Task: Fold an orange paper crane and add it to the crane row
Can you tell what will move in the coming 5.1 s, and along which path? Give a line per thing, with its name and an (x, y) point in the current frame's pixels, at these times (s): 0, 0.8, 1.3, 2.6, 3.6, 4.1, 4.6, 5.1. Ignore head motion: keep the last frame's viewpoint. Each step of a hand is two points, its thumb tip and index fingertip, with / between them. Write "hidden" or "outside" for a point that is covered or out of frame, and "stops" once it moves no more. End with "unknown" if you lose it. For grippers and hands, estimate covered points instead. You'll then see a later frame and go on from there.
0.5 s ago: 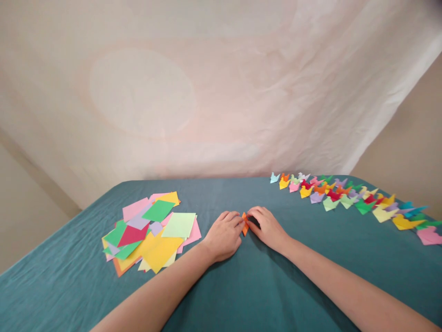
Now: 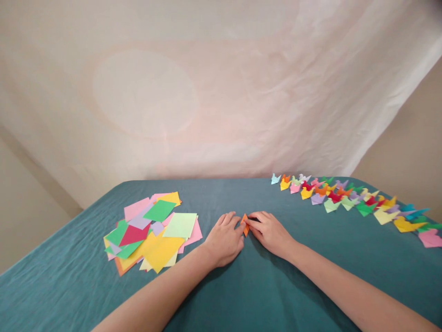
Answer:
right hand: (252, 227)/(243, 222) (250, 225)/(245, 220) (249, 224)/(244, 216) (253, 231)/(246, 230) (252, 232)/(247, 231) (253, 232)/(247, 230) (258, 230)/(249, 230) (260, 227)/(247, 224)

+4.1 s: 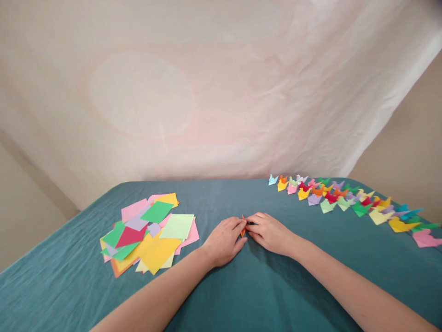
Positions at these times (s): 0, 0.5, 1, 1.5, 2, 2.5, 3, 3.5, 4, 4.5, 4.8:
left hand: (247, 239)/(249, 224) (247, 241)/(250, 226) (246, 242)/(249, 230) (244, 248)/(248, 232) (244, 251)/(249, 233) (245, 252)/(249, 234) (245, 252)/(249, 234) (245, 252)/(249, 235) (243, 250)/(246, 235) (239, 243)/(239, 229) (239, 242)/(240, 224)
right hand: (250, 233)/(244, 231) (255, 231)/(246, 231) (257, 228)/(244, 225) (253, 230)/(241, 226) (253, 224)/(241, 219) (251, 223)/(242, 218) (254, 229)/(242, 222) (260, 231)/(247, 226) (252, 232)/(244, 230) stops

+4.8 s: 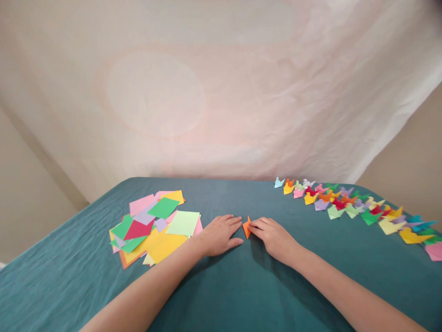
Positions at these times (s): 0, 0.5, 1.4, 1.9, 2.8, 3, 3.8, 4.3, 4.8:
left hand: (243, 242)/(245, 225) (246, 243)/(247, 225) (247, 240)/(250, 225) (248, 244)/(253, 227) (246, 238)/(250, 235) (246, 237)/(250, 235) (244, 236)/(250, 235) (243, 235)/(252, 232) (241, 233)/(248, 221)

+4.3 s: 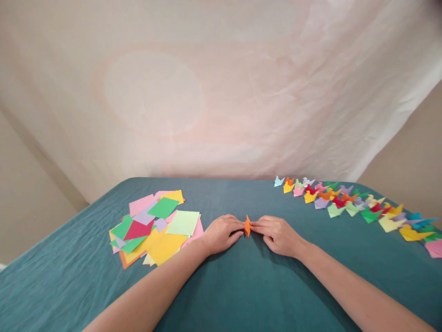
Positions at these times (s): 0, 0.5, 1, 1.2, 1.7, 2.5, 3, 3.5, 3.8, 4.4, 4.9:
left hand: (243, 234)/(252, 231) (241, 232)/(248, 220) (243, 234)/(248, 219) (246, 236)/(249, 224) (249, 241)/(252, 228) (249, 241)/(252, 228) (249, 246)/(251, 233) (247, 246)/(252, 236) (246, 243)/(252, 230) (247, 237)/(249, 232) (242, 231)/(243, 232)

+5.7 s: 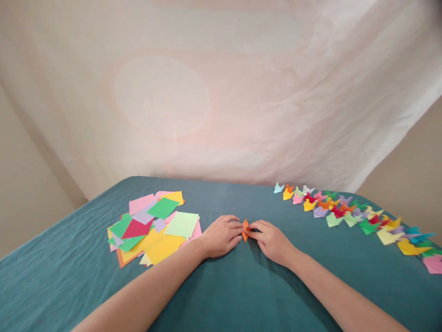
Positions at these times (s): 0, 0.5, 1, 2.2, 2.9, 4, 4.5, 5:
left hand: (242, 238)/(249, 232) (242, 239)/(250, 231) (232, 235)/(247, 231) (233, 237)/(246, 230) (235, 238)/(245, 231) (237, 235)/(246, 232) (241, 231)/(240, 227) (244, 231)/(237, 220)
right hand: (258, 237)/(244, 235) (258, 236)/(244, 235) (255, 236)/(244, 235) (264, 248)/(244, 244) (259, 236)/(245, 237) (249, 229)/(251, 233) (246, 226)/(249, 222) (244, 228)/(242, 230)

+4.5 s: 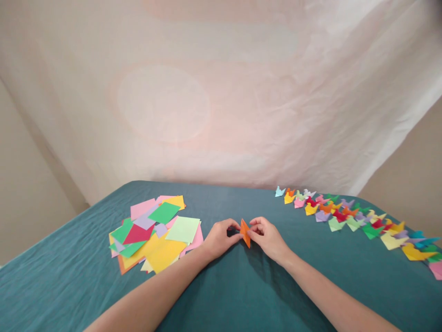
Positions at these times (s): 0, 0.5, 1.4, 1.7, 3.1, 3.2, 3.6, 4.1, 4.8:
orange folded paper crane: (245, 233) (246, 238) (250, 247) (250, 246) (243, 237) (244, 240) stops
left hand: (242, 236)/(242, 232) (245, 236)/(239, 225) (247, 245)/(245, 231) (248, 246)/(245, 231) (246, 233)/(245, 236) (247, 236)/(245, 239) (248, 237)/(247, 243) (248, 236)/(245, 243) (247, 233)/(246, 240)
right hand: (248, 231)/(250, 227) (245, 233)/(244, 235) (247, 232)/(251, 240) (250, 226)/(252, 237) (249, 229)/(247, 234) (250, 229)/(246, 231) stops

